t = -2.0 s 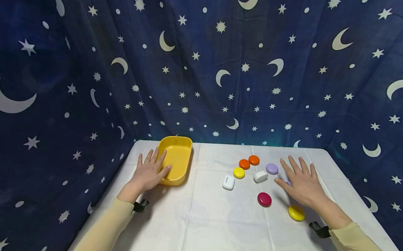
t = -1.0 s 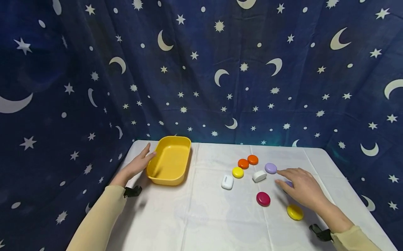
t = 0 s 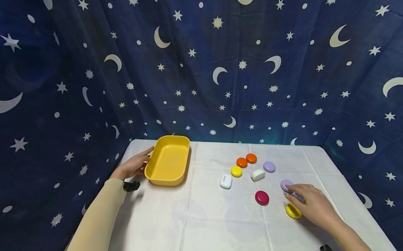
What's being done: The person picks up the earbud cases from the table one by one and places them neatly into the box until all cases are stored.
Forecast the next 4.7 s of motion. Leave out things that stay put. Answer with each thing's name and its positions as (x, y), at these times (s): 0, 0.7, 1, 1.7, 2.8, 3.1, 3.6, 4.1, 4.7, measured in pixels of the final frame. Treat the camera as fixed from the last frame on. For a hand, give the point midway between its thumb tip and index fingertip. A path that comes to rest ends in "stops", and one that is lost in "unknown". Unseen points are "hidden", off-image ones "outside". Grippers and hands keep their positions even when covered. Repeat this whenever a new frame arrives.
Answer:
yellow plastic box: (168, 160) (183, 175) (188, 182) (192, 187) stops
round yellow earbud case: (293, 211) (293, 211) (293, 211) (293, 211) (294, 209) (293, 209) (280, 191) (246, 174) (214, 173)
left hand: (152, 154) (166, 167) (170, 174) (173, 179) stops
right hand: (288, 194) (292, 193) (292, 196) (295, 210) (294, 212) (294, 212) (281, 193) (248, 177) (215, 177)

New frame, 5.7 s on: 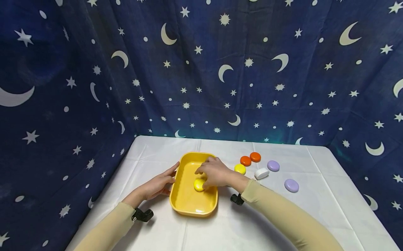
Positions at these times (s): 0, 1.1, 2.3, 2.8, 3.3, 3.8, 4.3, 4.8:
round lavender earbud case: (292, 185) (292, 185) (292, 185) (292, 185) (292, 185) (292, 185) (280, 174) (248, 167)
right hand: (200, 182) (243, 172) (293, 181) (293, 186) (294, 187) (294, 186) (282, 176) (249, 169)

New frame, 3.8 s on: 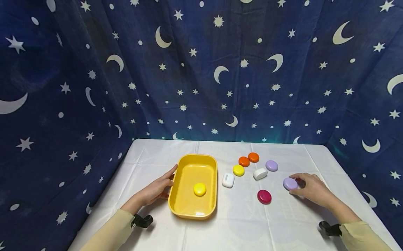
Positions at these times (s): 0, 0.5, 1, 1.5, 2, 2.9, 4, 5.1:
round lavender earbud case: (290, 184) (278, 174) (245, 167) (219, 168) (199, 173) (187, 187) stops
right hand: (292, 186) (279, 175) (247, 170) (220, 172) (200, 177) (188, 186) (209, 175) (262, 160)

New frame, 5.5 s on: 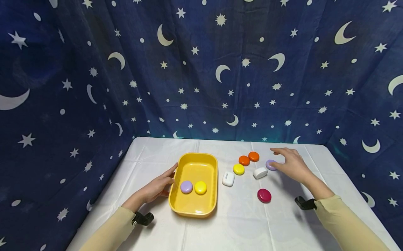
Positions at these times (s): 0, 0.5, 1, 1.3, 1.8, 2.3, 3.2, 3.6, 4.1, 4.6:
round lavender earbud case: (271, 165) (271, 165) (271, 165) (272, 164) (272, 165) (273, 163) (229, 161) (213, 168) (206, 175) (207, 174)
right hand: (272, 156) (274, 158) (274, 163) (274, 165) (274, 166) (274, 163) (231, 163) (214, 171) (207, 177) (207, 176)

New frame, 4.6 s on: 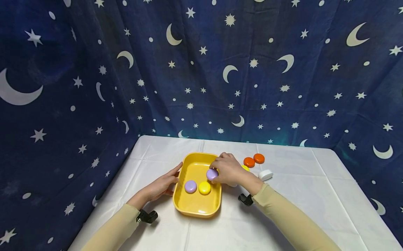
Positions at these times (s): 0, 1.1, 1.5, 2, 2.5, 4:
right hand: (212, 177) (226, 168) (238, 165) (254, 165) (266, 173) (269, 201)

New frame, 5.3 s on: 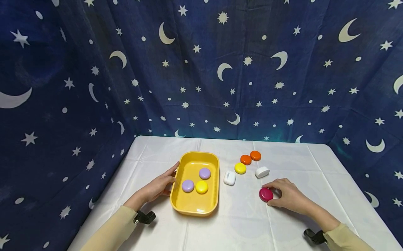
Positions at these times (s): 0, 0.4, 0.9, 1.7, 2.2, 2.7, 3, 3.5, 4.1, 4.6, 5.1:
round magenta earbud case: (266, 195) (261, 190) (236, 175) (206, 171) (199, 172) (195, 175) stops
right hand: (267, 198) (262, 193) (237, 178) (207, 173) (199, 175) (197, 174) (199, 173) (214, 169) (238, 167) (253, 170) (265, 170)

